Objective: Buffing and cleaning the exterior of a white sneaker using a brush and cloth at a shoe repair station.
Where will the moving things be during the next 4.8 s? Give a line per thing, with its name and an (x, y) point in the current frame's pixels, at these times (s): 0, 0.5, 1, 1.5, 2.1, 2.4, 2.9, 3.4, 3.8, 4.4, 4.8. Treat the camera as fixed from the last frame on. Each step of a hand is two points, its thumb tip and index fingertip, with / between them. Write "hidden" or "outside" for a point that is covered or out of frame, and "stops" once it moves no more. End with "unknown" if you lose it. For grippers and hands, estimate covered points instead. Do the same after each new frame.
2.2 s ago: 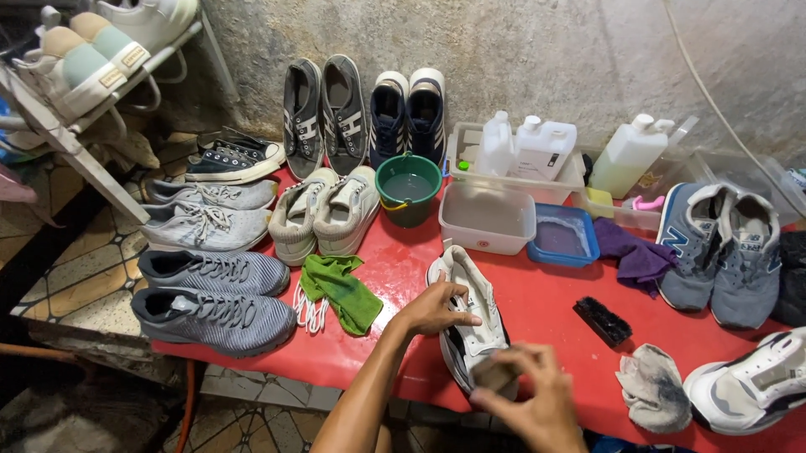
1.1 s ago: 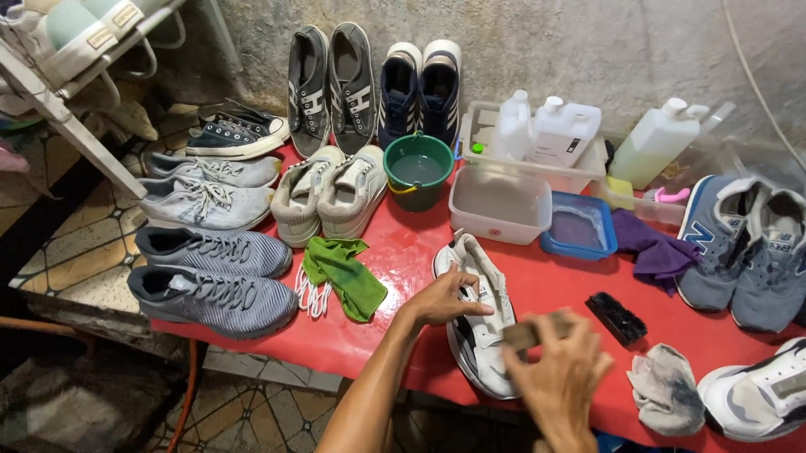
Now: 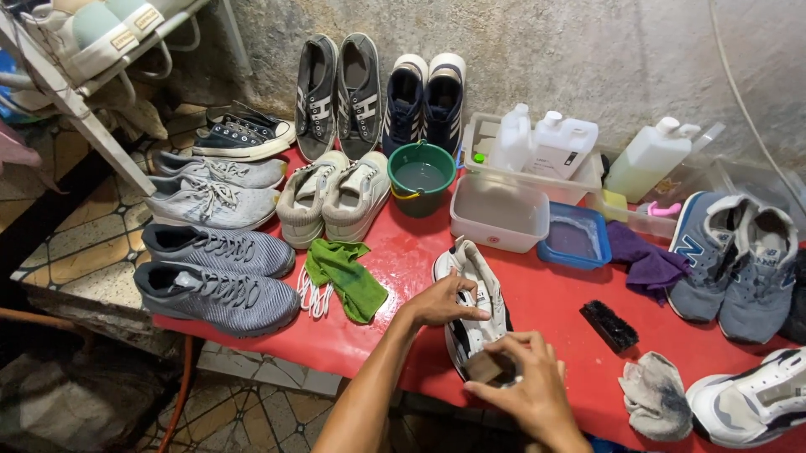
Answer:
wooden shoe brush: (492, 366) (518, 357) (495, 372) (496, 380) (510, 383) (527, 368) (514, 373) (496, 363) (489, 369) (534, 342) (493, 379)
right hand: (466, 389)/(486, 352) (496, 377)/(511, 344) (472, 399)/(478, 367) (475, 406)/(483, 368) (485, 417)/(496, 377) (509, 393)/(516, 362) (493, 401)/(505, 362) (472, 387)/(490, 355) (462, 396)/(475, 360) (488, 367)/(505, 340) (470, 401)/(480, 364)

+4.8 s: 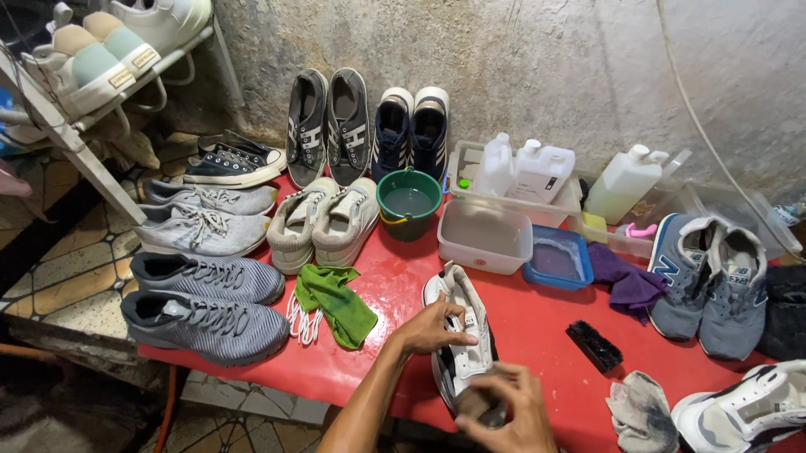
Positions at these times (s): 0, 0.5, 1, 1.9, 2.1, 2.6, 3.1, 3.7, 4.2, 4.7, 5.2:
wooden shoe brush: (482, 400) (486, 408) (488, 409) (514, 369) (483, 386) (476, 379) (486, 378) (514, 362) (518, 369) (510, 377) (505, 389)
left hand: (476, 341)/(455, 334) (476, 338)/(451, 330) (477, 340)/(456, 331) (478, 337)/(455, 328) (478, 340)/(454, 329) (478, 337)/(450, 327) (478, 339)/(454, 327) (479, 338)/(464, 310) (478, 338)/(466, 327) (478, 338)/(457, 333) (476, 339)/(453, 331)
right hand: (460, 424)/(469, 385) (469, 436)/(472, 395) (465, 435)/(474, 401) (484, 385)/(506, 353) (454, 408)/(470, 373) (449, 400)/(463, 371) (455, 406)/(467, 369) (481, 376)/(505, 343) (489, 389)/(501, 356) (482, 397)/(494, 364) (483, 408)/(483, 394)

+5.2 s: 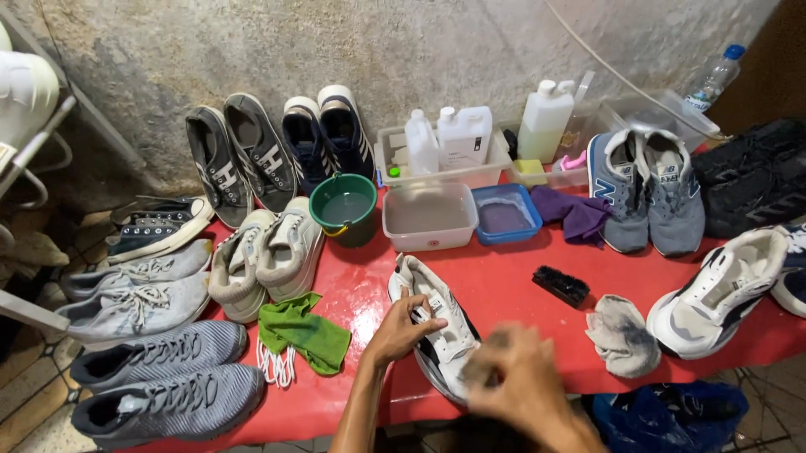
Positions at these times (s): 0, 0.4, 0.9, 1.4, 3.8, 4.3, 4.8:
wooden shoe brush: (487, 360) (497, 351) (541, 376) (538, 396) (532, 327) stops
green cloth: (304, 332) (304, 332) (304, 332) (304, 332) (527, 402) (469, 367) (470, 374)
left hand: (447, 321)/(423, 321) (445, 320)/(424, 320) (450, 310)/(431, 323) (454, 351)/(445, 339) (437, 364)/(436, 345) (438, 309)/(427, 311) (437, 310)/(428, 308)
right hand: (473, 385)/(469, 372) (473, 380)/(479, 348) (538, 402)/(545, 356) (550, 420)/(543, 377) (528, 403)/(524, 371) (478, 399)/(465, 369) (478, 414)/(459, 380)

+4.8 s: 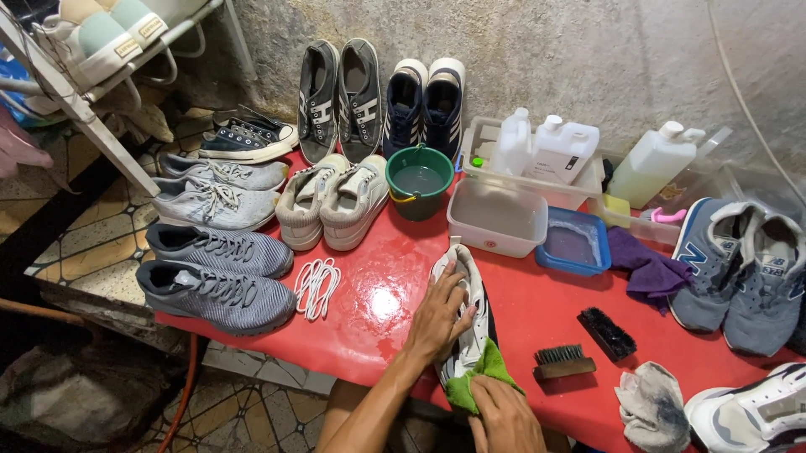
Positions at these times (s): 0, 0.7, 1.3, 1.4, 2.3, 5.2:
green cloth: (480, 380) (474, 383) (506, 386) (493, 371) (463, 400) (361, 292)
left hand: (476, 308)/(467, 303) (476, 307)/(466, 302) (459, 312)/(460, 295) (458, 308)/(458, 293) (457, 306)/(459, 289) (468, 317)/(469, 318)
right hand: (476, 420)/(470, 381) (474, 420)/(476, 392) (517, 398)/(517, 374) (502, 398)/(495, 368) (487, 415)/(464, 385) outside

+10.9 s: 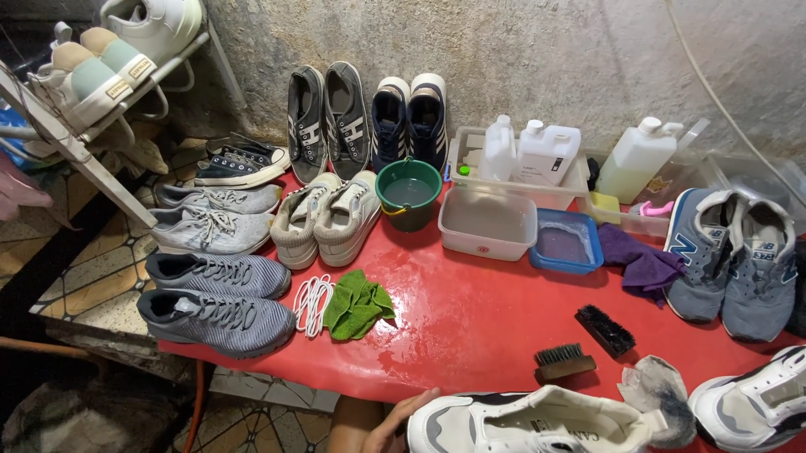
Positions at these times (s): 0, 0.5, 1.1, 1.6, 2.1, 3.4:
white sneaker with black and grey panels: (535, 425) (536, 428) (492, 359) (460, 335) (463, 331) (468, 338)
wooden shoe brush: (564, 364) (564, 364) (560, 365) (557, 366) (563, 364) (565, 346)
left hand: outside/(431, 395) outside/(441, 397) (408, 409)/(414, 348) (415, 373)/(422, 328) (470, 337)/(460, 339) (466, 308)/(451, 315)

